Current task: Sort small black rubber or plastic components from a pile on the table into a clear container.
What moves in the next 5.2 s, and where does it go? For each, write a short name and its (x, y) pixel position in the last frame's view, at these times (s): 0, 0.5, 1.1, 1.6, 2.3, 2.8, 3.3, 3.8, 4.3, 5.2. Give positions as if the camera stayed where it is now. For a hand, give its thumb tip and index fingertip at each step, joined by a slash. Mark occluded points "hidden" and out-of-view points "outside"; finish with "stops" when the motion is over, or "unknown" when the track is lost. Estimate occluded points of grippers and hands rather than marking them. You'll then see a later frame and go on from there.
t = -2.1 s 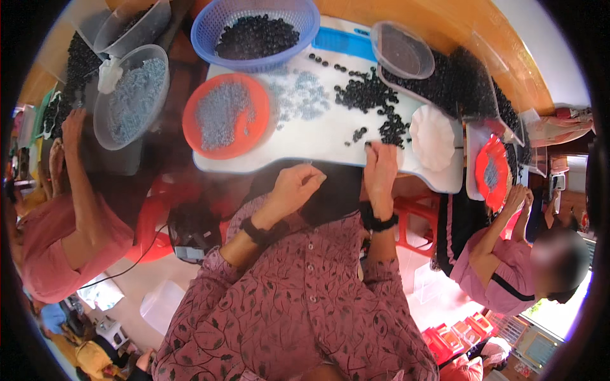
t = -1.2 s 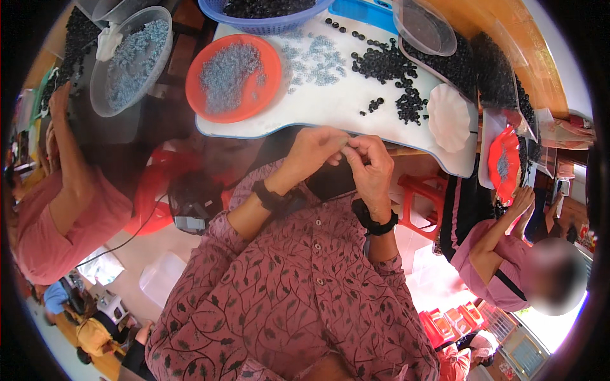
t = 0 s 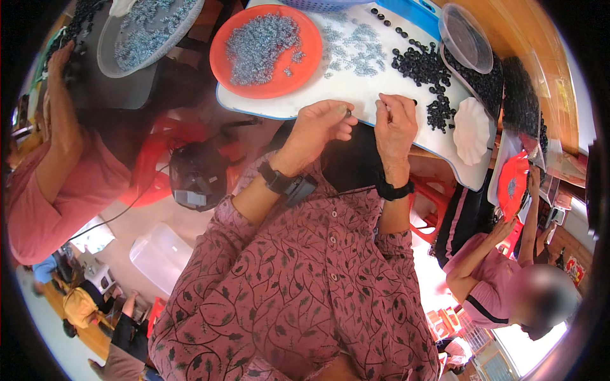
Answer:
black round plastic cap: (348, 113) (346, 113) (344, 114) (338, 113) (345, 115) (352, 122) (356, 133) (358, 133) (358, 132) (370, 128)
small metal spring: hidden (363, 90) (363, 90) (363, 90) (356, 117) (355, 127) (358, 132) (361, 136) (367, 135) (378, 132)
small black plastic insert: hidden hidden hidden hidden hidden (394, 114) (394, 114) (394, 114) (389, 112) (396, 129)
right hand: (382, 103)/(383, 96) (374, 92)/(372, 84) (372, 96)/(372, 90) (367, 95)/(368, 88) (360, 122)/(360, 116) (361, 130)/(365, 125) (361, 137)/(368, 135) (367, 136)/(370, 135) (389, 117)/(391, 112) (399, 130)/(397, 117)

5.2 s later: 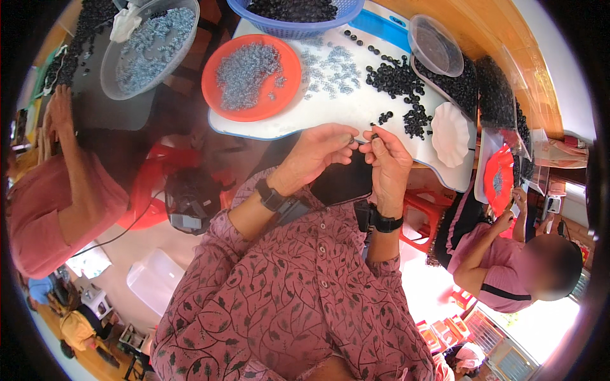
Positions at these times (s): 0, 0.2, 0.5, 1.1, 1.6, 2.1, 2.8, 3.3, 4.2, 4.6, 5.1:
black round plastic cap: (351, 139) (358, 139) (367, 141) (372, 144) (370, 143) (363, 140) (353, 136) (352, 130) (361, 140) (361, 140) (361, 145)
small black plastic insert: (374, 137) (379, 141) (382, 145) (379, 147) (373, 146) (366, 143) (355, 138) (358, 139) (364, 141) stops
left hand: (344, 136)/(355, 132) (350, 134)/(362, 131) (357, 136)/(371, 132) (363, 139)/(373, 134) (362, 140)/(373, 135) (361, 147)/(367, 140) (345, 133)/(361, 128) (344, 127)/(352, 125) (352, 137)/(364, 128) (353, 138)/(362, 132) (356, 140)/(363, 136)
right hand: (377, 139)/(375, 127) (379, 145)/(380, 134) (378, 150)/(384, 140) (374, 151)/(381, 141) (373, 148)/(378, 141) (367, 152)/(370, 146) (367, 154)/(372, 144) (364, 152)/(368, 143) stops

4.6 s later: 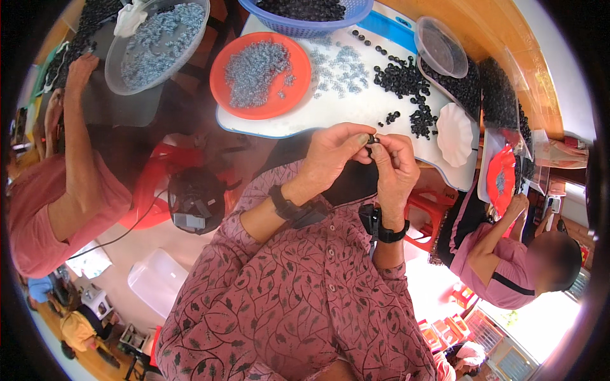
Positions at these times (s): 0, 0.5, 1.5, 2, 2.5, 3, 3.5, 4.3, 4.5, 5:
black round plastic cap: (371, 139) (371, 143) (355, 128) (350, 114) (357, 78) (320, 27) hidden hidden hidden hidden
small black plastic insert: (375, 140) (373, 144) (355, 129) (351, 115) (358, 79) hidden hidden hidden hidden hidden
black round plastic cap: hidden hidden hidden hidden hidden hidden (398, 114) (395, 115) (401, 117) (376, 139)
left hand: (364, 136)/(372, 131) (366, 139)/(373, 134) (346, 120)/(361, 120) (336, 101)/(357, 105) (347, 71)/(357, 73) (320, 28)/(327, 26) (358, 120)/(356, 119) (376, 128)/(373, 124) (375, 128)/(373, 125) (372, 135)/(376, 130)
right hand: (376, 145)/(380, 138) (377, 147)/(381, 141) (371, 145)/(374, 137) (357, 251)/(356, 232) outside (419, 253)/(412, 241) (387, 150)/(387, 145) (398, 123)/(399, 112) (401, 123)/(403, 117) (376, 144)/(379, 137)

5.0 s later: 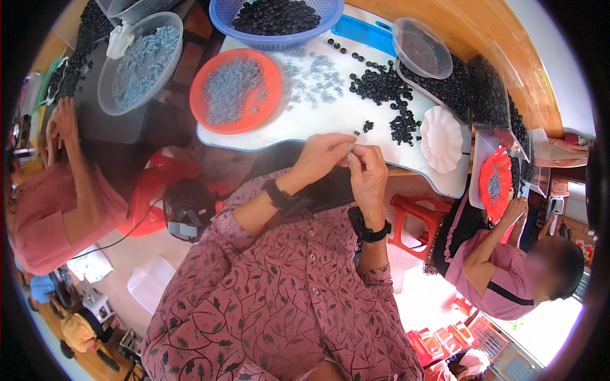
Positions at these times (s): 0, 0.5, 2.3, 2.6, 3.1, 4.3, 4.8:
black round plastic cap: (352, 149) (326, 137) (322, 135) (327, 141) (331, 146) (305, 126) (304, 127)
small black plastic insert: (356, 132) (356, 132) (354, 136) (338, 139) (342, 142) hidden hidden
left hand: (349, 145)/(354, 139) (320, 136)/(329, 129) (315, 132)/(328, 127) (322, 138)/(334, 133) (325, 141)/(339, 136) (299, 125)/(311, 119) (299, 124)/(310, 120)
right hand: (353, 153)/(355, 146) (363, 144)/(365, 138) (358, 139)/(361, 132) (343, 145)/(344, 137) (344, 146)/(346, 137) (322, 112)/(326, 107) (327, 116)/(328, 113)

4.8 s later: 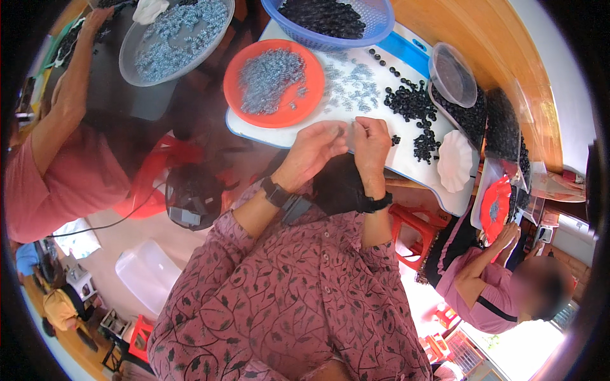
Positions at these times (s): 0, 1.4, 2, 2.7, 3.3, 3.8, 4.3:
black round plastic cap: (340, 131) (357, 153) (348, 144) (360, 150) (367, 153) stops
small black plastic insert: hidden (374, 140) (372, 138) (371, 146) (379, 149) (376, 152) (372, 154)
small metal spring: (354, 122) (368, 155) (367, 155) (365, 156) (372, 157) (371, 159) hidden
left hand: (333, 128)/(344, 125) (351, 148)/(364, 145) (341, 139)/(352, 138) (355, 145)/(366, 143) (362, 148)/(373, 146) stops
right hand: (358, 123)/(359, 120) (374, 156)/(375, 154) (376, 142)/(377, 136) (374, 152)/(374, 145) (379, 153)/(382, 148) (377, 156)/(382, 153) (375, 157)/(381, 154)

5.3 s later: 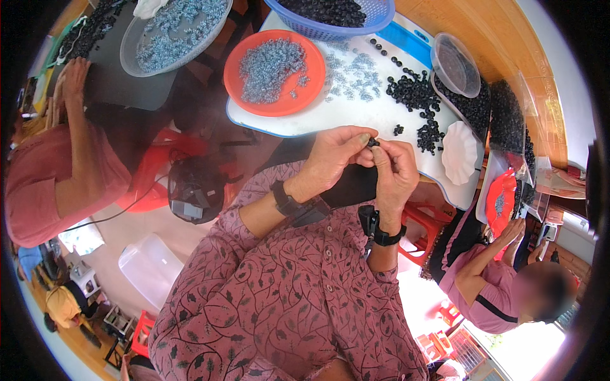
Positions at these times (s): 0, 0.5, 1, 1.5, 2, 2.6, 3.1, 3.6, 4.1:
black round plastic cap: (371, 142) (372, 146) (369, 143) (365, 140) (368, 140) (359, 67) hidden hidden hidden
left hand: (364, 136)/(376, 133) (365, 141)/(375, 135) (361, 145)/(369, 141) (355, 133)/(370, 131) (361, 133)/(373, 132) (350, 60)/(361, 69) (349, 18)/(356, 25) (382, 94)/(395, 79) (382, 103)/(399, 93)
right hand: (376, 148)/(381, 143) (375, 151)/(381, 147) (365, 152)/(372, 151) (378, 161)/(383, 156) (374, 158)/(377, 153) (372, 146)/(375, 142) (372, 139)/(374, 135) stops

